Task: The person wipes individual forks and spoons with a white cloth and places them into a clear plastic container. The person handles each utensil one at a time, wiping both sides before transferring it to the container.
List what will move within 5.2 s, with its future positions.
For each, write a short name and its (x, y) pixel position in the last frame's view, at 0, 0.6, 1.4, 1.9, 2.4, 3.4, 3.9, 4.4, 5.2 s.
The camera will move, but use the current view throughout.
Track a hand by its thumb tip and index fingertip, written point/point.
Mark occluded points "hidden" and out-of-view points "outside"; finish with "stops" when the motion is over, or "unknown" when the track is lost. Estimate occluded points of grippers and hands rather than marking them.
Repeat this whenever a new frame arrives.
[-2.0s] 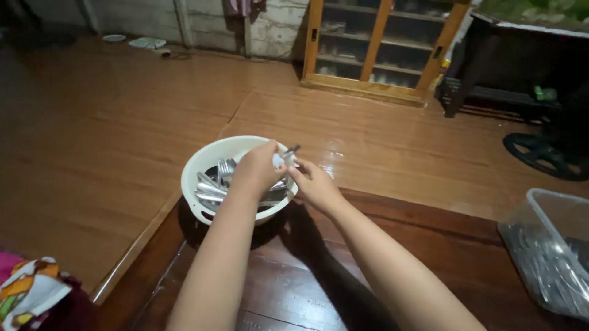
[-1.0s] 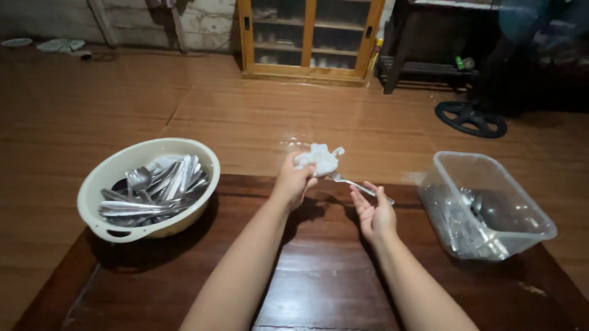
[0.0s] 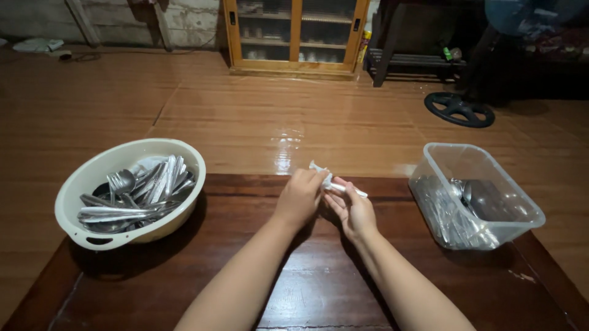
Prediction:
white cloth: (323, 176) (292, 165) (303, 174) (293, 168) (313, 164) (293, 182) (314, 168) (322, 177) (294, 164)
metal fork: (344, 188) (331, 185) (341, 180) (329, 180) (333, 182) (333, 178) (320, 179) (291, 178) (314, 176)
left hand: (319, 189)/(327, 174) (291, 170)/(294, 169) (309, 177)/(311, 166) (284, 181)/(295, 170) (316, 173)/(318, 171) (284, 163)/(292, 167) (314, 179)/(319, 171) (325, 187)/(328, 180) (287, 171)/(290, 153)
right hand: (350, 182)/(338, 178) (351, 183)/(340, 179) (366, 177)/(361, 172) (360, 181)/(350, 177) (353, 182)/(343, 177) (360, 180)/(351, 176) (333, 181)/(322, 172) (333, 191)/(329, 188) (346, 189)/(342, 179)

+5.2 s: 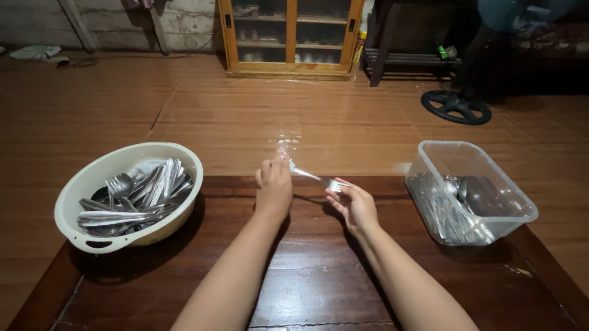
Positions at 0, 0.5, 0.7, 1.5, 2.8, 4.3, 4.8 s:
white cloth: (291, 165) (281, 165) (299, 180) (299, 165) (307, 177) (273, 158) (264, 163)
left hand: (284, 172)/(286, 154) (276, 172)/(278, 157) (295, 177)/(299, 176) (294, 175)/(295, 154) (305, 175)/(311, 165) (271, 162)/(272, 152) (307, 177)/(313, 172)

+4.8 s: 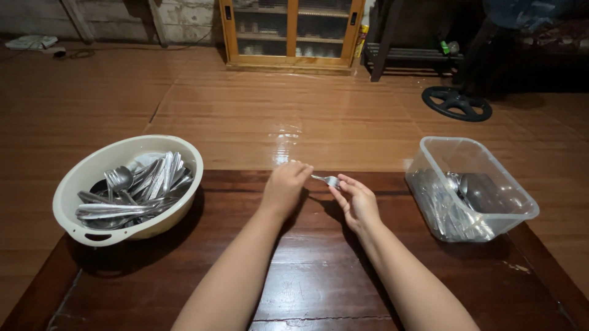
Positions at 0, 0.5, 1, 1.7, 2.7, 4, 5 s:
white cloth: (264, 157) (256, 161) (273, 165) (300, 171) (331, 206) (304, 169) (283, 160)
metal fork: (317, 177) (316, 173) (287, 189) (310, 174) (355, 164) (310, 172) (309, 174)
left hand: (307, 172)/(313, 168) (262, 159)/(249, 149) (332, 197)/(333, 172) (295, 169)/(303, 163) (331, 197)/(329, 197) (315, 167)/(307, 157) (287, 167)/(293, 154)
right hand: (343, 183)/(342, 175) (352, 181)/(352, 175) (339, 187)/(337, 179) (341, 179)/(341, 174) (347, 175)/(338, 175) (323, 188)/(316, 177) (340, 182)/(345, 173)

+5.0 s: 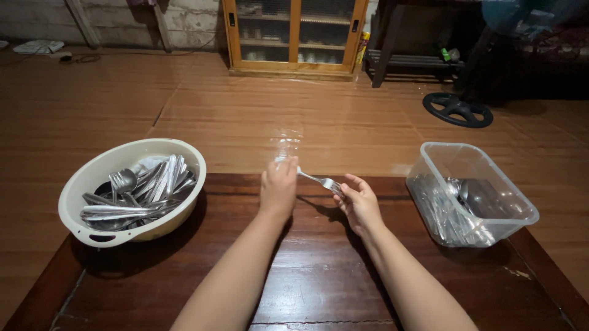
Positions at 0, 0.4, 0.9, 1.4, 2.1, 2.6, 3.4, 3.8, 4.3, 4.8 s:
white cloth: (287, 163) (295, 170) (320, 195) (316, 190) (309, 169) (301, 160) (308, 177) (299, 170) (293, 169) (295, 179)
metal fork: (312, 177) (312, 179) (325, 164) (353, 171) (326, 187) (325, 186) (312, 180) (310, 184) (310, 187) (342, 174)
left hand: (291, 170)/(297, 157) (292, 171)/(297, 159) (322, 189)/(316, 184) (321, 188)/(318, 183) (310, 182)/(322, 173) (299, 174)/(309, 164) (309, 164)/(306, 174) (310, 173)/(300, 161) (306, 174)/(291, 162) (293, 164)/(289, 169)
right hand: (343, 185)/(348, 176) (345, 186)/(347, 178) (338, 179)/(330, 172) (353, 181)/(351, 182) (331, 196)/(330, 196) (330, 195)/(328, 193) (324, 196)/(317, 184) (323, 198)/(317, 189) (322, 200)/(315, 192) (346, 191)/(342, 184)

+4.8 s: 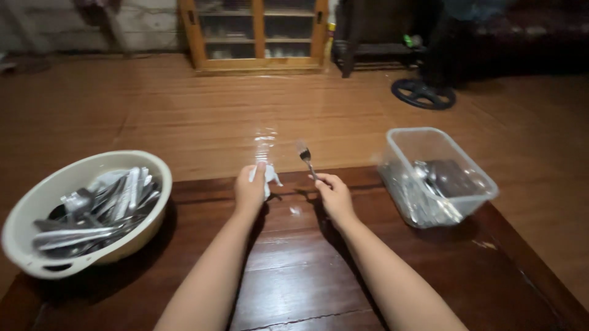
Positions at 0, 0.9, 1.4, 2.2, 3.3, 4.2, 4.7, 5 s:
white cloth: (266, 177) (404, 177) (414, 177) hidden (208, 173) (288, 175) (256, 163) (271, 167)
metal fork: (311, 168) (412, 166) (418, 175) hidden hidden hidden hidden hidden
metal spoon: hidden hidden hidden hidden (221, 163) (303, 179) (287, 182) (280, 185)
left hand: (262, 162)/(260, 168) (417, 181)/(409, 170) (409, 176)/(412, 171) (88, 223)/(74, 214) (220, 176)/(223, 171) (281, 174)/(282, 168) (259, 161)/(253, 152) (273, 174)/(274, 169)
right hand: (316, 184)/(313, 178) (415, 191)/(415, 185) (419, 181)/(421, 179) (312, 155)/(303, 141) (220, 164)/(217, 157) (297, 171)/(295, 173) (286, 183)/(278, 179) (283, 185)/(276, 184)

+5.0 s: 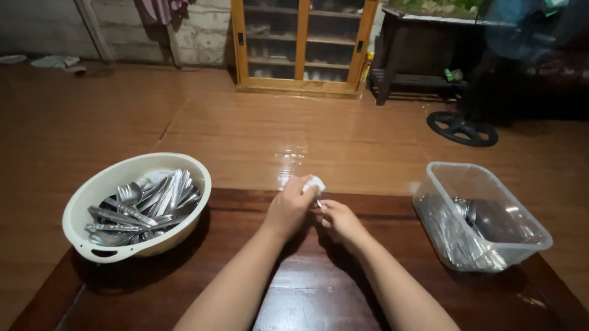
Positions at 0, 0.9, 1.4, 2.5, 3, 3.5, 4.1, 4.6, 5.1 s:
white cloth: (314, 185) (315, 188) (308, 187) (313, 187) (313, 184) (298, 180) (306, 181) (300, 180) (299, 180)
metal spoon: (319, 203) (326, 203) (318, 208) (325, 206) (331, 196) (325, 198) stops
left hand: (315, 192)/(318, 187) (306, 211)/(318, 195) (306, 199)/(313, 194) (308, 200)/(321, 193) (301, 202)/(320, 189) (303, 191)/(312, 184) (319, 193)/(327, 190) (308, 189)/(313, 184) (302, 188)/(308, 180)
right hand: (321, 204)/(314, 201) (331, 211)/(325, 204) (323, 215)/(319, 209) (329, 213)/(323, 207) (337, 201)/(335, 198) (332, 204)/(331, 202) stops

